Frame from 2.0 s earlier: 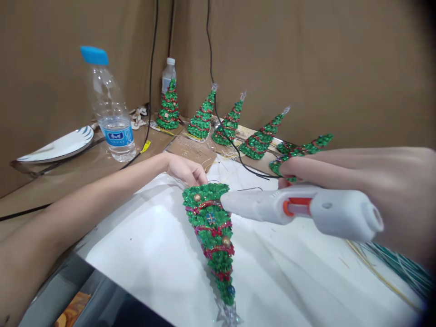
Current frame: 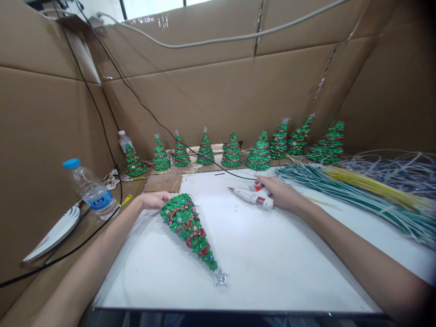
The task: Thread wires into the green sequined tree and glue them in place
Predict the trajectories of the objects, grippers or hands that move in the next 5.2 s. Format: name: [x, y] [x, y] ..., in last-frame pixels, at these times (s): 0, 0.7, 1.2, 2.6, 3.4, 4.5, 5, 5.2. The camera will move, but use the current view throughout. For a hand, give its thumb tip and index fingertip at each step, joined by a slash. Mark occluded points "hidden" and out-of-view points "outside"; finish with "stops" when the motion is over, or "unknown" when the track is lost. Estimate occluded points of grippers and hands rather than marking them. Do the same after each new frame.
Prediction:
white hot glue gun: [255, 195] [245, 191] [244, 191] [245, 192] [245, 192] [245, 191] [240, 190] [240, 190]
right hand: [262, 196]/[256, 186] [259, 193]/[251, 184] [258, 193]/[250, 183] [258, 193]/[250, 183] [258, 193]/[250, 184] [259, 193]/[251, 184] [253, 192]/[248, 184] [253, 191]/[249, 183]

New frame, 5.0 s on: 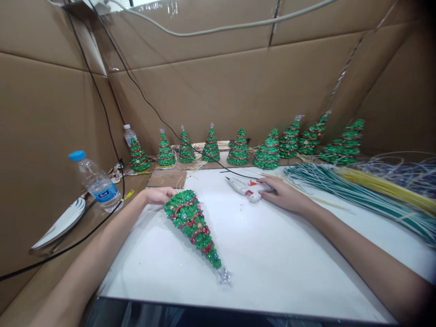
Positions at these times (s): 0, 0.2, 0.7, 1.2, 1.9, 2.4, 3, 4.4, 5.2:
right hand: [260, 191]/[255, 182] [260, 190]/[256, 182] [261, 190]/[257, 182] [261, 189]/[258, 182] [272, 181]/[268, 177] stops

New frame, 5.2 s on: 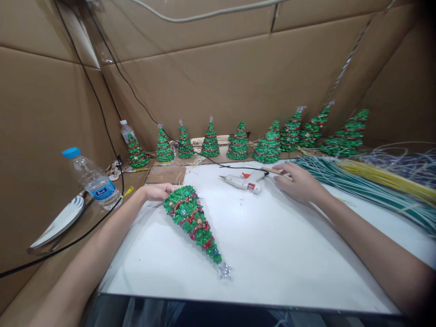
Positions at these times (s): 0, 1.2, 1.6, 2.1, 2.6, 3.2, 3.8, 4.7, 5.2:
thin pale wire strand: hidden hidden hidden hidden hidden [311, 189] [312, 188] [315, 146] [276, 166]
right hand: [275, 177]/[271, 171] [275, 177]/[271, 171] [275, 177]/[271, 171] [276, 176]/[272, 171] [302, 175]/[298, 173] [323, 189]/[326, 189] [335, 194]/[327, 192] [335, 154]/[336, 159] [284, 168]/[286, 171]

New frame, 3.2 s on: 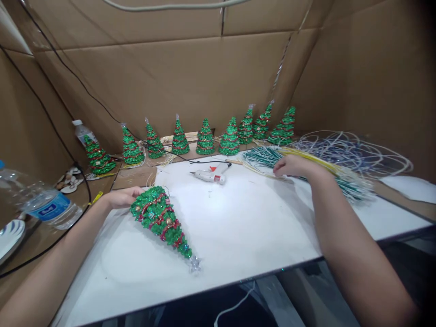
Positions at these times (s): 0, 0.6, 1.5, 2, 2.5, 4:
thin pale wire strand: [262, 174] [262, 173] [260, 138] [233, 158] [216, 162] hidden
left hand: [142, 210]/[145, 210] [142, 209]/[146, 210] [142, 210]/[142, 211] [143, 208]/[147, 209] [131, 189]/[142, 191] [149, 194]/[159, 181]
right hand: [270, 173]/[272, 173] [277, 176]/[272, 176] [273, 144]/[275, 148] [238, 159]/[241, 162] [230, 164]/[235, 166] [216, 176]/[224, 177]

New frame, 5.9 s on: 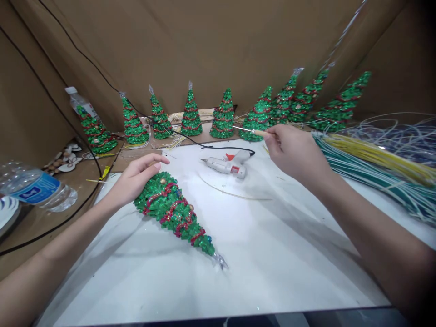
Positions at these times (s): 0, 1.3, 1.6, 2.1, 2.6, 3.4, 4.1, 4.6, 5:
green sequined tree with star: [174, 212] [174, 211] [174, 211] [173, 210] [173, 212] [174, 216] [173, 217] [172, 220] [169, 228]
wooden-handled awl: [259, 134] [200, 189] [199, 191] [192, 187] [205, 196] [189, 213] [208, 186] [201, 183] [181, 206]
left hand: [165, 165]/[168, 165] [161, 167]/[167, 167] [161, 167]/[166, 167] [163, 168]/[154, 180] [164, 169]/[152, 184] stops
right hand: [264, 138]/[262, 138] [192, 195]/[194, 196] [191, 195]/[193, 201] [183, 193]/[188, 198] [193, 202]/[194, 206] [183, 215]/[181, 211] [199, 188]/[200, 193] [193, 186]/[195, 191] [178, 208]/[174, 210]

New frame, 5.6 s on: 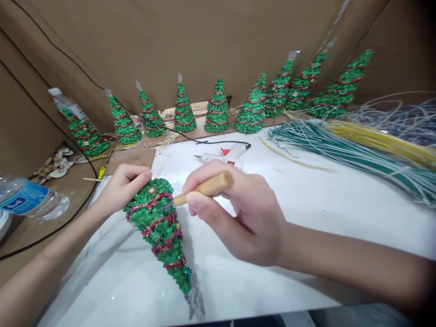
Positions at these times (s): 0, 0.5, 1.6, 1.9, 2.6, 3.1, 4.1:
green sequined tree with star: [161, 229] [159, 229] [156, 232] [157, 232] [156, 228] [153, 221] [151, 216]
wooden-handled awl: [200, 190] [189, 203] [155, 189] [158, 212] [170, 220] [177, 224] [181, 227]
left hand: [154, 174]/[140, 190] [154, 175]/[141, 193] [151, 178]/[135, 189] [152, 176]/[134, 190] [152, 177]/[135, 191] [149, 171]/[131, 187] [145, 169]/[129, 186]
right hand: [189, 196]/[188, 201] [185, 209]/[181, 208] [145, 201]/[149, 207] [151, 220]/[149, 224] unknown

